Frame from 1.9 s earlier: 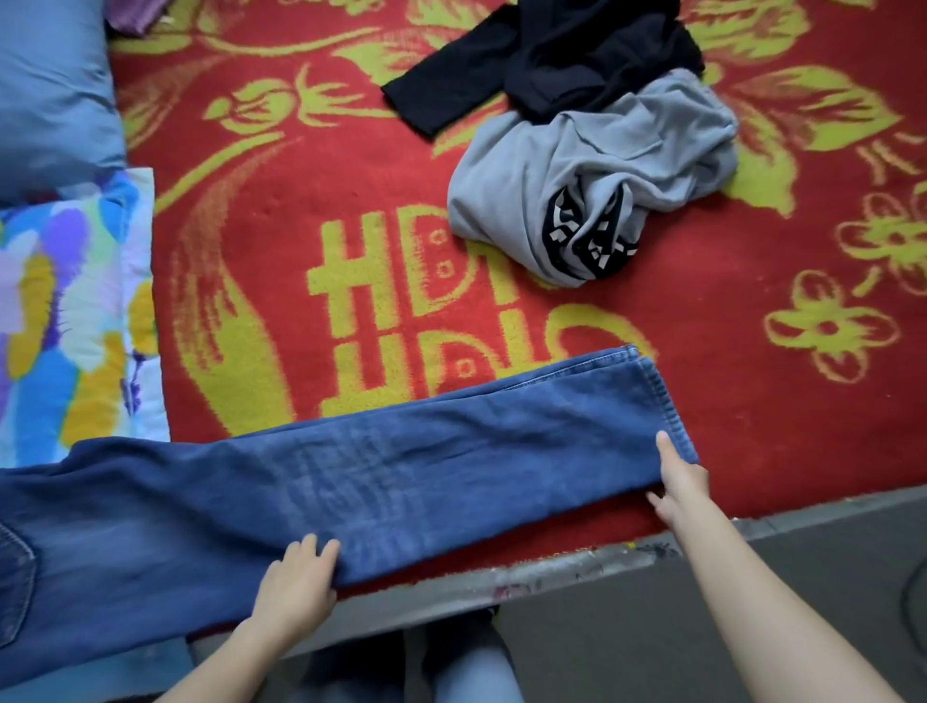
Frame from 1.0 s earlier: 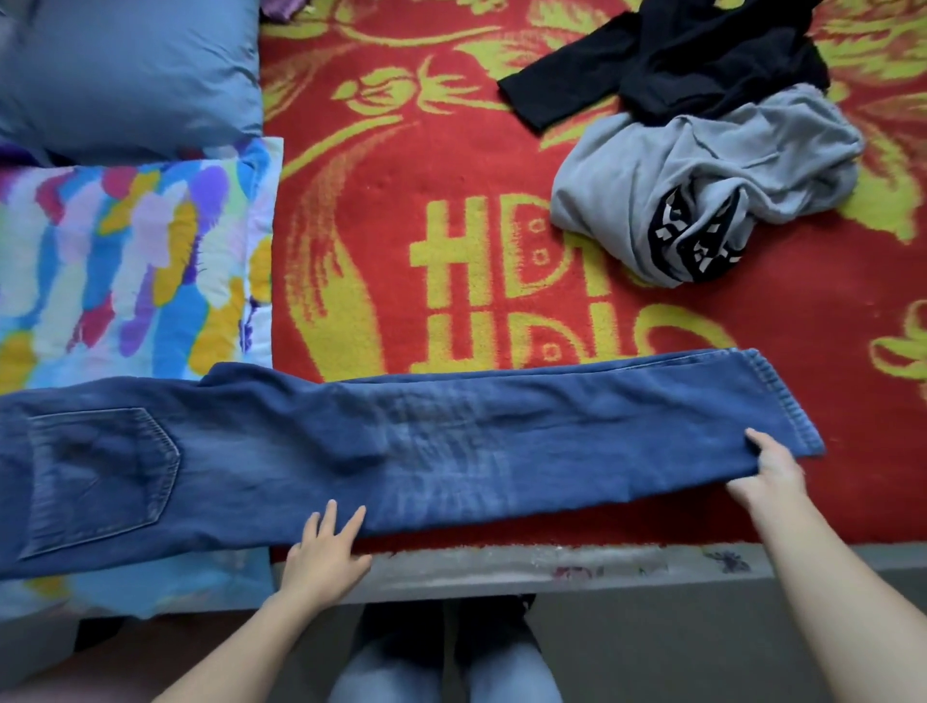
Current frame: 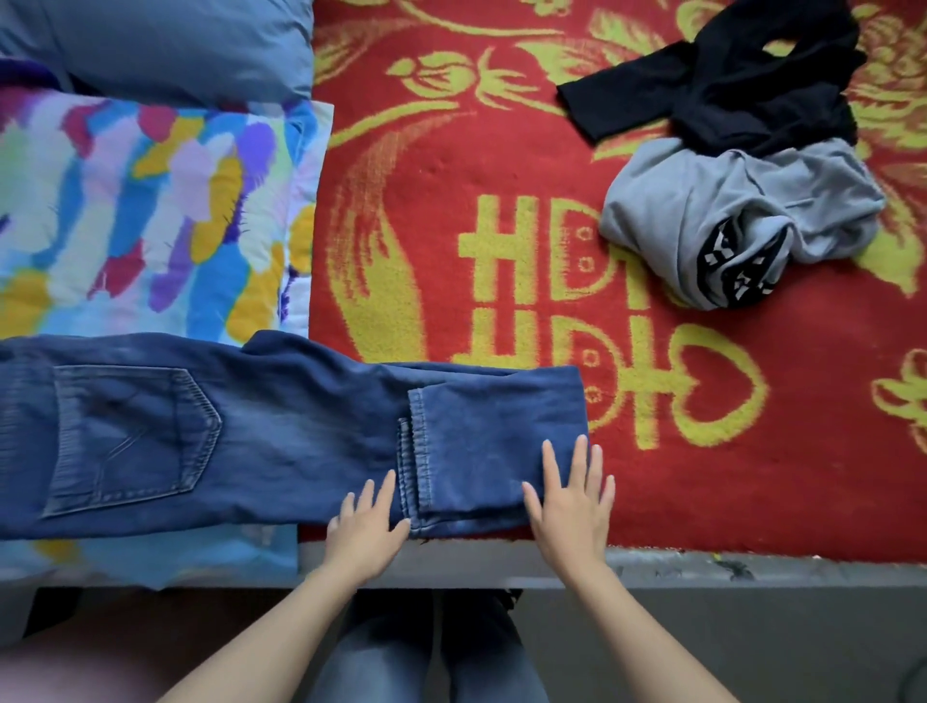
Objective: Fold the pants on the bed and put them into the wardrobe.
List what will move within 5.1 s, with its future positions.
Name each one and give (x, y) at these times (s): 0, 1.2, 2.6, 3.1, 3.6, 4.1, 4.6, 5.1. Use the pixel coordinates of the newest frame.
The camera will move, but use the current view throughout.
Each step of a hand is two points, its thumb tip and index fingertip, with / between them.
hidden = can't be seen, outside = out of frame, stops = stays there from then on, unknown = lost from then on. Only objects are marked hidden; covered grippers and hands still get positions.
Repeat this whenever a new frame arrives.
blue jeans: (282, 432) (293, 431) (291, 432) (296, 432) (405, 402) (384, 437) (390, 426) (391, 418)
left hand: (408, 512)/(388, 463) (395, 459)/(357, 415) (315, 582)/(322, 558) (339, 541)/(307, 466) (407, 543)/(415, 520) (273, 563)/(250, 520) (361, 584)/(363, 498) (354, 486)/(371, 454)
right hand: (519, 493)/(546, 448) (532, 481)/(588, 451) (407, 511)/(415, 478) (462, 466)/(466, 466) (404, 433)/(436, 437) (390, 558)/(362, 499) (485, 540)/(432, 488) (471, 512)/(436, 473)

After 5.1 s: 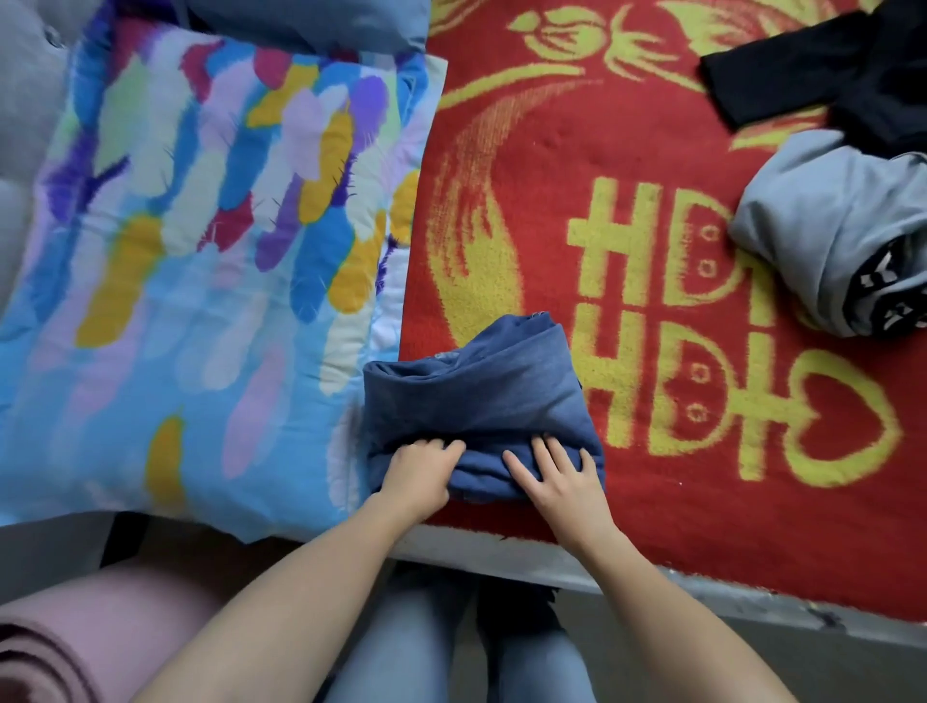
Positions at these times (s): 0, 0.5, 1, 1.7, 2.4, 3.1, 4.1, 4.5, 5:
blue jeans: (482, 409) (459, 413) (470, 423) (437, 370) (361, 557) outside hidden outside outside
left hand: (441, 473)/(457, 442) (426, 505)/(462, 469) (428, 547)/(469, 494) (433, 455)/(434, 390) (375, 598)/(367, 532) outside outside outside outside
right hand: (557, 518)/(524, 472) (542, 469)/(516, 428) (557, 475)/(516, 457) (531, 443)/(501, 378) (611, 511)/(510, 453) outside outside outside outside

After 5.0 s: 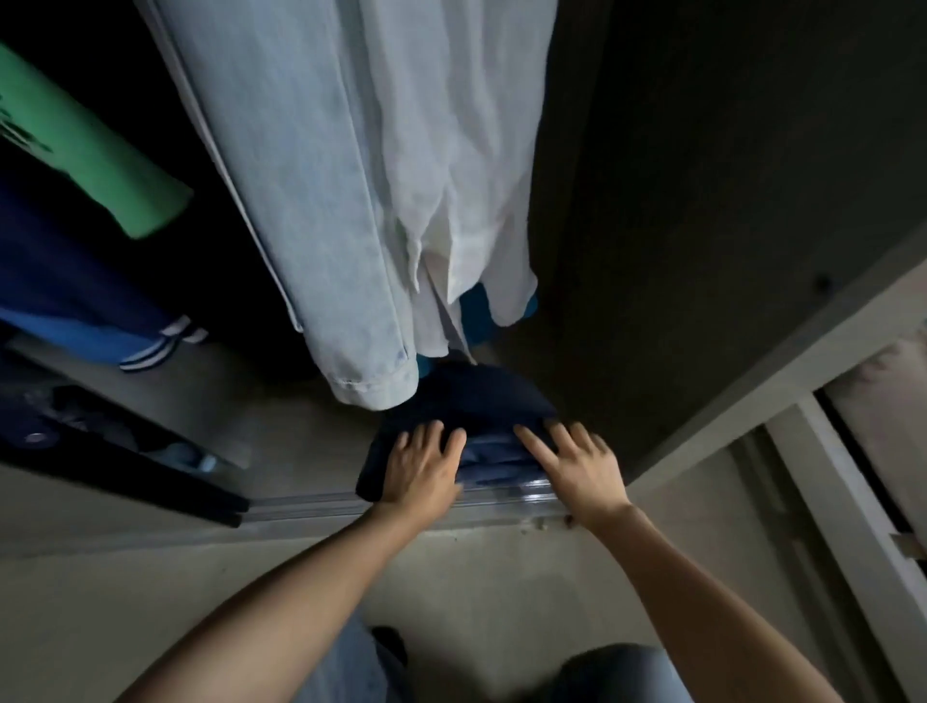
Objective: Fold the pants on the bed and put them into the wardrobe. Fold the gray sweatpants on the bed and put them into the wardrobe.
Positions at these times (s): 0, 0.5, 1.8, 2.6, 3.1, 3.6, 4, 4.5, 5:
blue jeans: (466, 420) (491, 434) (505, 365) (521, 370) hidden hidden hidden hidden hidden
left hand: (449, 519)/(454, 450) (466, 494)/(470, 449) (491, 412)/(476, 379) (513, 486)/(528, 469) outside unknown
right hand: (566, 498)/(533, 446) (511, 475)/(506, 442) (530, 426)/(526, 390) (624, 570)/(619, 513) unknown

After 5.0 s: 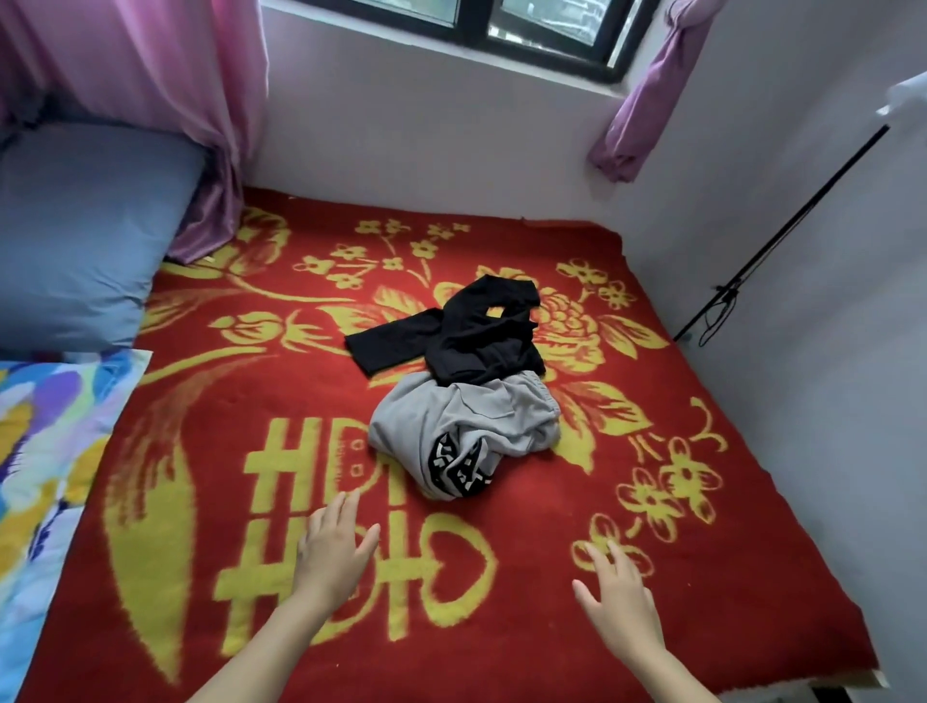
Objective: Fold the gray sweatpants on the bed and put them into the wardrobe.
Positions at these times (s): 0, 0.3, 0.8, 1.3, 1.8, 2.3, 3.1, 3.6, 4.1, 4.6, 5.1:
gray sweatpants: (461, 428) (461, 428) (461, 428) (461, 428) (468, 425) (497, 412) (388, 489) (367, 510) (382, 530) (438, 500) (460, 514)
left hand: (375, 518)/(353, 482) (409, 467)/(385, 437) (448, 470)/(421, 450) (423, 473)/(398, 457) (409, 493)/(383, 479) (519, 456)/(476, 397) (243, 509)/(264, 475) (130, 556)/(142, 515) (284, 620)/(181, 544) (321, 527)/(288, 423) (324, 546)/(336, 514)
right hand: (572, 575)/(583, 534) (574, 506)/(586, 481) (579, 463)/(589, 456) (547, 420)/(561, 417) (535, 435)/(535, 434) (549, 398)/(532, 392) (495, 405)/(467, 331) (486, 354)/(479, 356) (394, 360)/(398, 368) (574, 350)/(539, 341) (577, 359)/(572, 355)

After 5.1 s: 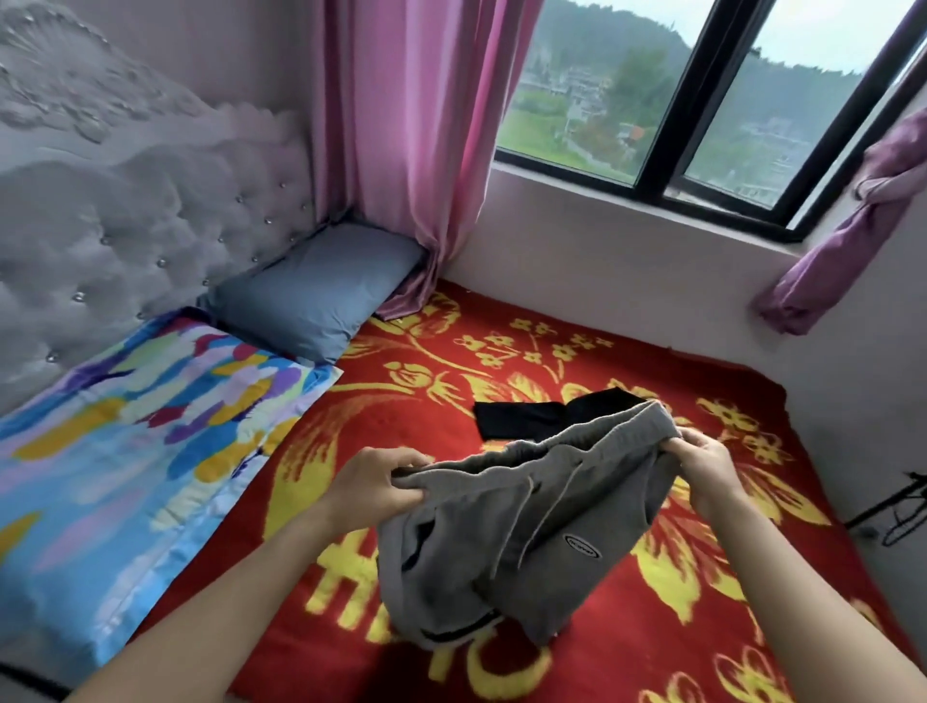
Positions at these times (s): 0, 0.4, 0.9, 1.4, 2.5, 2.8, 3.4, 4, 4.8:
gray sweatpants: (521, 533) (450, 580) (305, 445) (208, 476) (269, 479) (279, 485) (317, 463) (313, 474) (311, 497)
left hand: (421, 495)/(436, 479) (325, 575)/(339, 561) (99, 454)/(93, 446) (117, 521)/(101, 509) (340, 518)/(349, 488) (359, 510)/(363, 501) (387, 468)/(386, 435) (365, 597)/(373, 551) (316, 607)/(323, 598)
right hand: (660, 446)/(653, 437) (535, 480)/(523, 467) (279, 284)/(296, 274) (343, 441)/(354, 445) (454, 525)/(451, 497) (444, 520)/(445, 514) (525, 435)/(544, 433) (469, 530)/(475, 526) (512, 619)/(533, 629)

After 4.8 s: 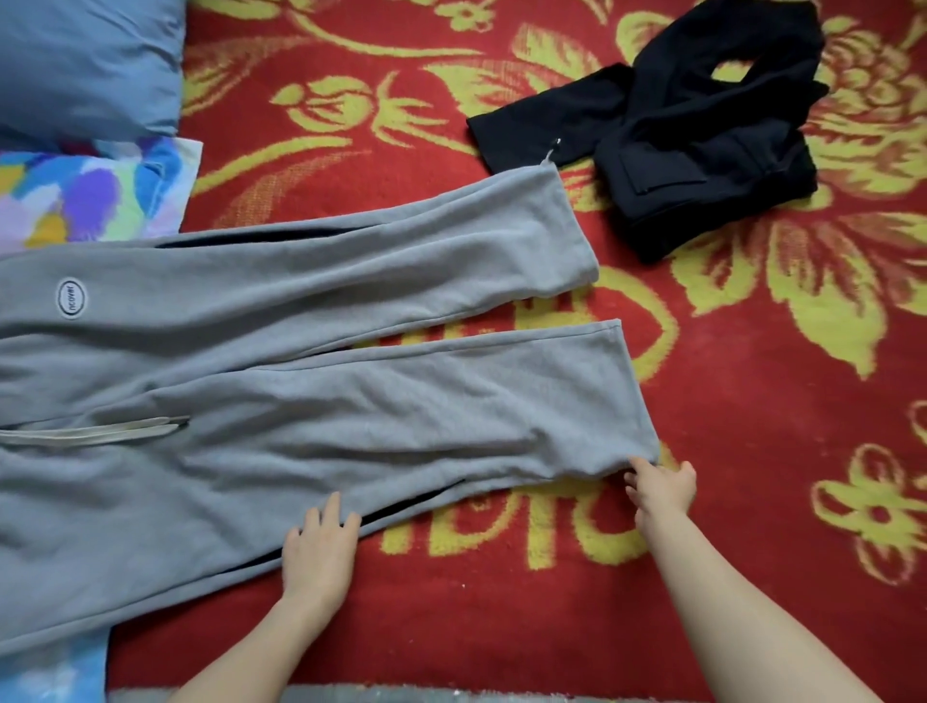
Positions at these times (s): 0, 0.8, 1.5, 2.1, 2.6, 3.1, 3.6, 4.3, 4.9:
gray sweatpants: (261, 391) (236, 404) (223, 387) (183, 391) (216, 427) (255, 473) (333, 465) (291, 482) (278, 487)
left hand: (345, 539)/(349, 519) (346, 565)/(329, 538) outside outside outside outside outside (229, 650)/(255, 553) (296, 633)/(318, 544)
right hand: (625, 460)/(653, 456) (584, 407)/(602, 368) (217, 354)/(237, 318) (110, 341)/(126, 302) (120, 366)/(98, 335) (151, 547)/(145, 541) (251, 621)/(233, 566) (390, 550)/(386, 547) (493, 394)/(493, 380)

